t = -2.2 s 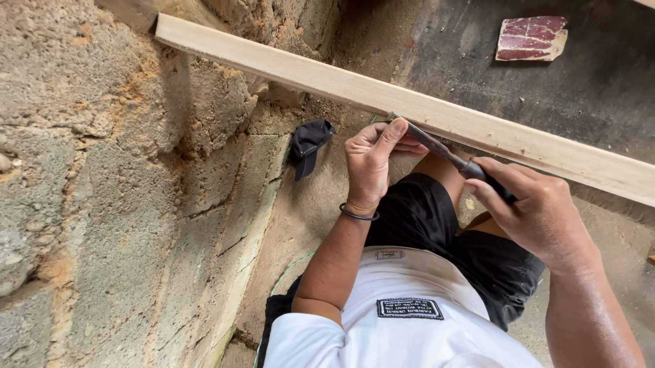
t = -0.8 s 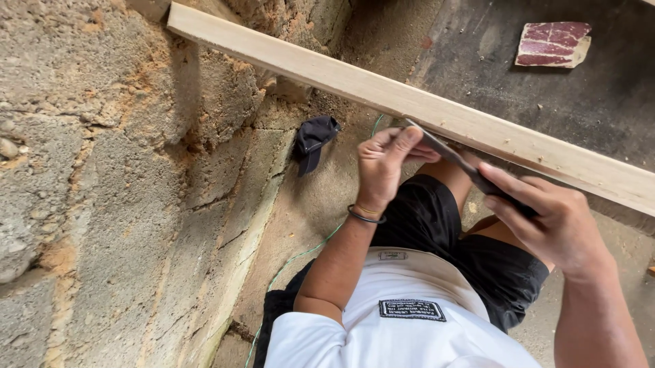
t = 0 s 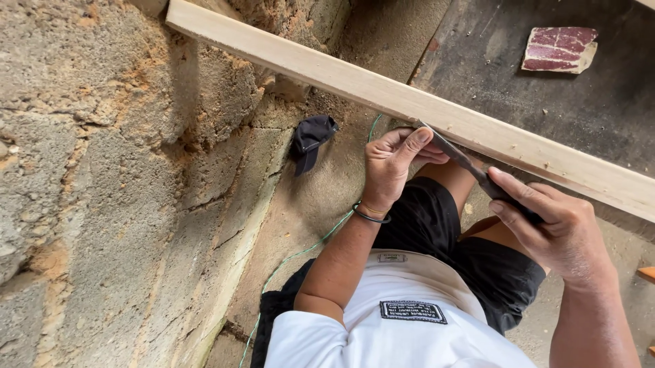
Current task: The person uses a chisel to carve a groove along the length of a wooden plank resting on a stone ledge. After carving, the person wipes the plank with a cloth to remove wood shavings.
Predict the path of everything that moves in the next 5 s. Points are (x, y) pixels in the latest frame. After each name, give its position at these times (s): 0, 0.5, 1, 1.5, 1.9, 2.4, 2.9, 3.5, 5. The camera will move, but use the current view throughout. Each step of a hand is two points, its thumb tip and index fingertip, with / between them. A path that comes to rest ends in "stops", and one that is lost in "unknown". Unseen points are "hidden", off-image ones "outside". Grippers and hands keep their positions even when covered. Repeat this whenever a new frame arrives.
chisel with dark handle: (479, 175) (470, 172) (472, 175) (473, 175) (473, 175) (468, 174) (455, 169) (442, 165) (419, 165)
left hand: (427, 132)/(435, 144) (417, 130)/(424, 140) (420, 127)/(426, 140) (420, 127)/(427, 140) (420, 125)/(426, 138) (415, 125)/(422, 138) (402, 122)/(410, 135) (386, 119)/(394, 132) (366, 120)/(375, 134)
right hand: (495, 208)/(494, 171) (486, 207)/(483, 168) (489, 210)/(486, 172) (491, 208)/(488, 171) (491, 209)/(487, 171) (486, 207)/(482, 168) (474, 203)/(470, 164) (461, 199)/(455, 162) (440, 199)/(433, 164)

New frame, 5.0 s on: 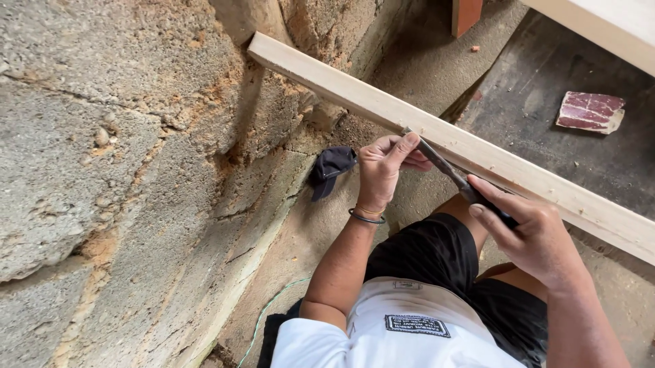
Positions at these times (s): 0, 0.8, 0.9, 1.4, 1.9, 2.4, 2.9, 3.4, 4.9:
chisel with dark handle: (458, 181) (400, 154) (392, 151) (395, 157) (394, 150) (467, 172) outside outside outside
long curved wooden plank with rough mortises: (512, 176) (512, 176) (512, 176) (512, 176) (512, 176) (512, 176) (512, 176) (512, 176) (544, 168)
left hand: (414, 137)/(420, 150) (360, 112)/(367, 125) (356, 109)/(361, 123) (361, 115)/(366, 126) (353, 105)/(359, 117) (308, 105)/(298, 84) outside (385, 111)/(340, 91) (360, 73)/(357, 75)
right hand: (476, 214)/(472, 182) (419, 181)/(415, 150) (410, 178)/(407, 147) (414, 187)/(412, 154) (409, 177)/(404, 145) (471, 212)/(482, 177) outside outside (514, 153)/(529, 146)

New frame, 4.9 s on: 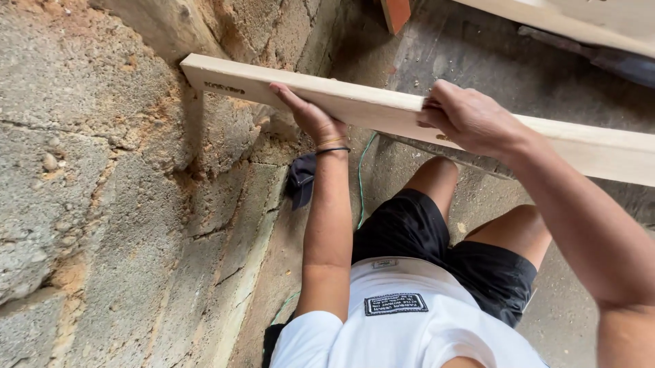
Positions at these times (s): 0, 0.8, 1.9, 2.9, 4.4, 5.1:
long curved wooden plank with rough mortises: (481, 133) (493, 139) (490, 131) (490, 131) (480, 127) (485, 133)
worn maroon sandpaper piece: hidden (511, 115) hidden hidden (627, 138) hidden
left hand: (274, 74)/(282, 79) (275, 78)/(291, 83) (275, 86)/(292, 79) (286, 78)/(308, 72) (303, 70)/(301, 78) (279, 77)/(287, 81)
right hand: (421, 116)/(434, 108) (505, 132)/(525, 128) (457, 127)/(455, 111) (342, 117)/(330, 92) (638, 155)/(645, 122) (494, 153)/(482, 116)

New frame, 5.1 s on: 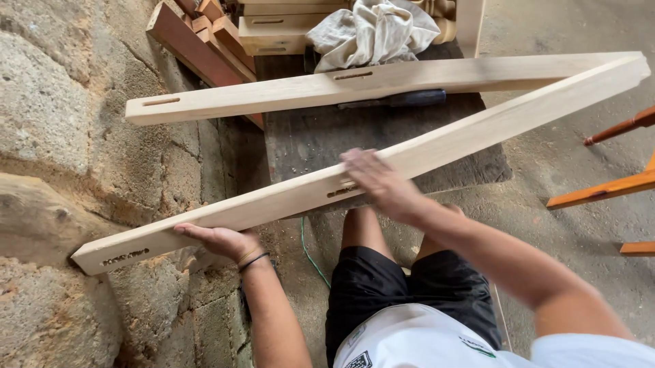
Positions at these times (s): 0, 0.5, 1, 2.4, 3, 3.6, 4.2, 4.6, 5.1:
long curved wooden plank with rough mortises: (374, 172) (369, 172) (381, 174) (355, 183) (367, 175) (381, 174) (367, 180) (336, 191) (329, 194)
worn maroon sandpaper piece: hidden hidden hidden hidden (212, 218) (286, 180) (395, 158) hidden hidden
left hand: (173, 219)/(186, 217) (188, 224)/(202, 205) (182, 222)/(200, 212) (174, 246)/(184, 222) (163, 246)/(174, 228) (150, 250)/(166, 228) (151, 262)/(158, 234) (172, 245)/(181, 224) (186, 244)/(189, 224)
right hand: (371, 186)/(344, 168) (280, 206)/(258, 192) (207, 245)/(198, 221) (213, 234)/(182, 225) (229, 222)/(206, 208) (302, 200)/(279, 189) (402, 165)/(391, 152) (209, 240)/(174, 227) (230, 231)/(210, 227)

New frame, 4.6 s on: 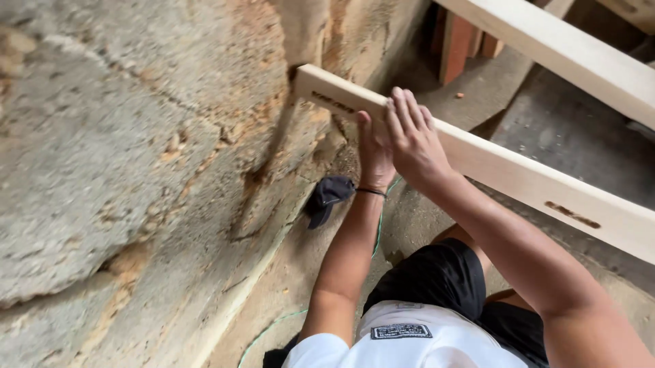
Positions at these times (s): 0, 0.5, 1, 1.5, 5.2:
long curved wooden plank with rough mortises: (558, 199) (536, 193) (599, 221) (604, 219) hidden
left hand: (363, 116)/(377, 104) (365, 124)/(375, 109) (358, 123)/(373, 107) (398, 110)/(385, 102) unknown
right hand: (402, 140)/(397, 106) (442, 151)/(429, 133) (559, 206)/(544, 178) (570, 209)/(572, 178) outside

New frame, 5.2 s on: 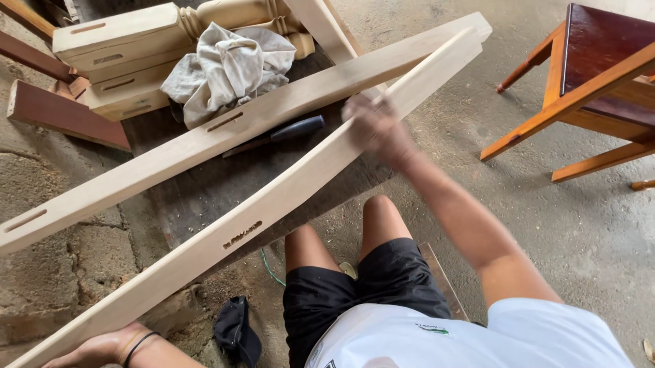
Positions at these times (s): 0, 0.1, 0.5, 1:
worn maroon sandpaper piece: hidden hidden (257, 204) (230, 215)
right hand: (367, 124)/(347, 110) (384, 101)/(371, 88) (280, 212)/(258, 198) (268, 221)/(227, 215)

